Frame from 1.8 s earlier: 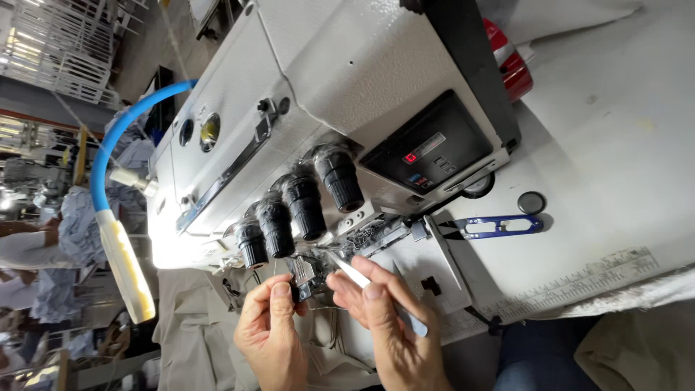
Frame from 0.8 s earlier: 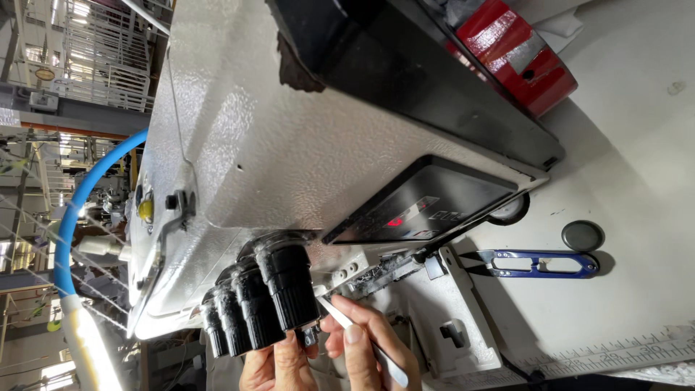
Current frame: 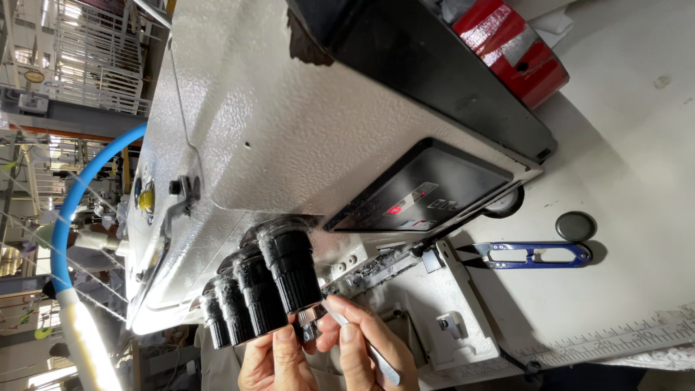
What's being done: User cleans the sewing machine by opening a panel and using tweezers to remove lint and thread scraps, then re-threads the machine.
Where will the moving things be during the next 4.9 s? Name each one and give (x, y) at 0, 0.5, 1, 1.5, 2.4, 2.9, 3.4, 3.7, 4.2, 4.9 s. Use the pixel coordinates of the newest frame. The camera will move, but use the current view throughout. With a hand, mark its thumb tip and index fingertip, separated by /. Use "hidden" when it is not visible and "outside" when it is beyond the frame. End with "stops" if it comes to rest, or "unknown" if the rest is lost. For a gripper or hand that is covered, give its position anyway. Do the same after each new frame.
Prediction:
metal tweezers: (359, 340) (371, 343) (363, 339) (368, 345) (358, 362) outside outside outside (509, 377) outside
white sewing thread: hidden hidden hidden hidden hidden (269, 304) (267, 390) outside (230, 322) (225, 377)
left hand: (283, 328)/(284, 322) (284, 328)/(285, 331) (285, 329)/(288, 328) (285, 328)/(289, 322) (284, 327)/(289, 319) (278, 337)/(278, 325) outside outside (237, 335)/(232, 322) outside
right hand: (350, 327)/(330, 302) (367, 332)/(346, 303) (353, 328)/(331, 298) (365, 340)/(346, 306) (370, 372)/(347, 332) outside outside (357, 382)/(366, 364) (485, 346)/(495, 314) outside

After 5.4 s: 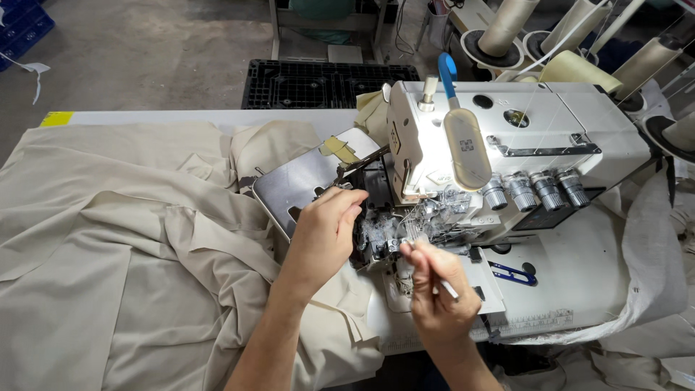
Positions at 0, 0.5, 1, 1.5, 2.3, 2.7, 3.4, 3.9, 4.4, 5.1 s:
metal tweezers: (432, 272) (472, 284) (439, 255) (441, 269) (506, 259) (589, 292) (535, 260) (576, 287) (577, 290) (541, 209)
white sewing thread: (378, 209) (412, 220) (397, 218) (406, 216) (385, 216) (375, 221) (355, 216) (371, 213) (387, 209) (405, 207)
left hand: (354, 209)/(367, 196) (406, 220)/(411, 213) (374, 216)/(374, 217) (402, 221)/(405, 213) (353, 214)/(360, 215) (346, 226)/(348, 228) (343, 229)/(336, 208) (402, 184)/(366, 135) (368, 205)/(347, 182) (394, 208)/(397, 199)
right hand: (415, 262)/(417, 247) (460, 283)/(460, 271) (434, 250)/(432, 237) (433, 267)/(431, 250) (489, 255)/(480, 244) (644, 278)/(589, 263) (531, 247)/(533, 243) (576, 270)/(577, 268) (576, 277)/(571, 273) (510, 214)/(535, 185)

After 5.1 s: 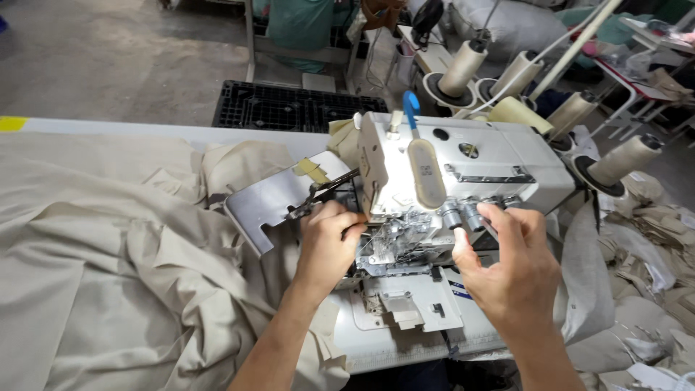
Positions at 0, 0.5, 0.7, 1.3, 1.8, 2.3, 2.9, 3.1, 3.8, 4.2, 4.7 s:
metal tweezers: (491, 228) (472, 217) (471, 218) hidden hidden hidden hidden hidden hidden (507, 256) (522, 290)
white sewing thread: (374, 225) (378, 223) (379, 224) (373, 229) (362, 233) (354, 221) (369, 231) (364, 233) (347, 231) (342, 234) (400, 258)
left hand: (363, 225)/(366, 218) (376, 229)/(380, 219) (378, 228)/(382, 223) (360, 226)/(366, 227) (346, 230)/(350, 230) (335, 224)/(337, 224) (359, 229)/(354, 237) (347, 238)/(351, 236) (313, 216)/(312, 226) (317, 239)/(320, 243) (273, 305)/(281, 275)
right hand: (466, 232)/(486, 206) (454, 234)/(468, 199) (450, 234)/(465, 197) (450, 229)/(468, 201) (467, 220)/(475, 200) (474, 213)/(477, 205) (455, 208)/(480, 209) (461, 212)/(481, 209) (468, 214)/(480, 211) (482, 239)/(497, 233) (390, 286)/(399, 271)

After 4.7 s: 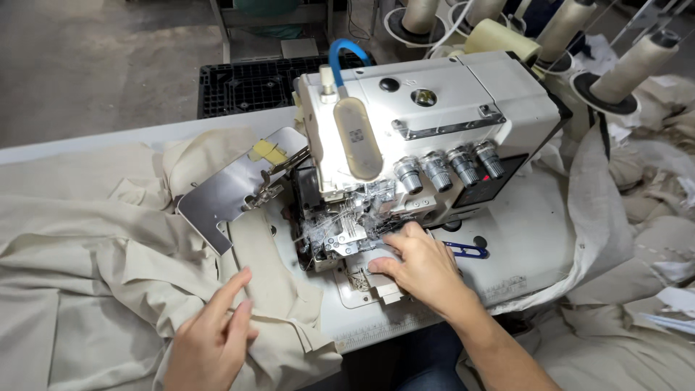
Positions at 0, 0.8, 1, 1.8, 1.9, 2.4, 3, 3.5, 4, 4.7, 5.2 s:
metal tweezers: (505, 250) (539, 293) (560, 281) (530, 300) (526, 303) (504, 317) (478, 300) (484, 357) (445, 354) (477, 260) (559, 284)
blue thread snips: (465, 251) (465, 251) (465, 251) (483, 248) (510, 248) (484, 273) (465, 267) (464, 310) (421, 305) (472, 284) (469, 256)
white sewing thread: (380, 231) (471, 281) (481, 282) (385, 234) (385, 234) (396, 238) (427, 268) (425, 263) (427, 263) (434, 270) (404, 247)
left hand: (245, 306)/(250, 273) (438, 282)/(455, 267) (440, 272)/(448, 272) (413, 267)/(425, 263) (414, 267)/(425, 261) (424, 266)/(432, 248) (418, 266)/(425, 261) (418, 260)/(421, 260) (419, 270)/(424, 271) (428, 274)/(434, 274) (412, 250)/(419, 254)
right hand: (372, 263)/(382, 244) (501, 296)/(483, 304) (524, 282)/(516, 298) (526, 266)/(498, 251) (539, 264)/(523, 251) (486, 276)/(479, 280) (439, 260)/(439, 265) (477, 289)/(452, 305) (433, 279)/(418, 306) (475, 273)/(472, 259) (543, 272)/(512, 265)

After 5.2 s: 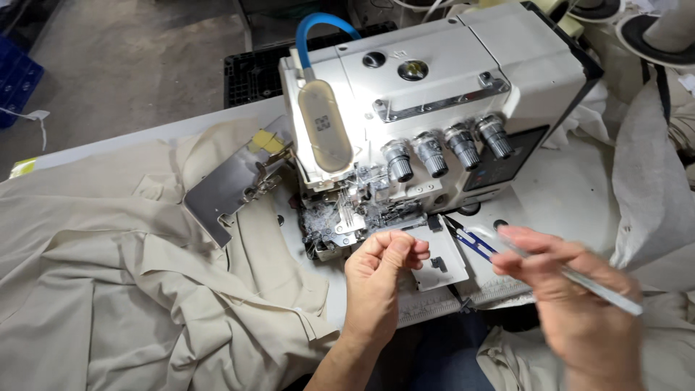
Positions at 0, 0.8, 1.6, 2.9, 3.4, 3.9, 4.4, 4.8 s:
metal tweezers: (570, 276) (441, 285) (427, 272) (424, 239) (422, 234) stops
white sewing thread: (399, 235) (383, 220) (373, 220) (366, 207) stops
left hand: (407, 238)/(415, 242) (373, 225)/(381, 221) (370, 225)/(378, 219) (391, 247)/(380, 224) (394, 247)/(382, 223) stops
right hand: (549, 263)/(517, 254) (409, 270)/(406, 255) (402, 260)/(401, 242) (404, 222)/(396, 213) (403, 216)/(395, 211) (401, 214)/(395, 210) stops

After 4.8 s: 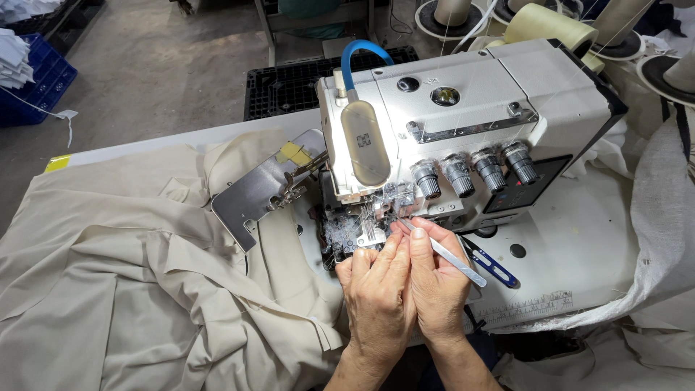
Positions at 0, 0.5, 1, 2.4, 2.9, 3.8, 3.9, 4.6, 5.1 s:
metal tweezers: (440, 250) (453, 264) (516, 330) (447, 237) (399, 253) (448, 284) (450, 282) (444, 292) (419, 297)
white hinged front cover of the sewing machine: hidden hidden (438, 273) (436, 233) (428, 227) stops
white sewing thread: (391, 218) (397, 220) (410, 249) (342, 222) (356, 219) (394, 235) (394, 234) (391, 239) (378, 241)
left hand: (418, 266)/(407, 234) (411, 260)/(407, 241) (417, 288)/(438, 297) (330, 237)/(333, 253) (344, 268)/(349, 277) (277, 239)/(265, 230) (243, 222)/(210, 209) (316, 268)/(290, 232) (355, 340)/(355, 346)
right hand: (420, 232)/(414, 225) (435, 244)/(429, 234) (499, 314)/(481, 298) (425, 236)/(449, 242) (357, 249)/(353, 236) (418, 267)/(405, 281) (420, 262)/(406, 277) (413, 273)/(399, 288) (399, 288)/(395, 303)

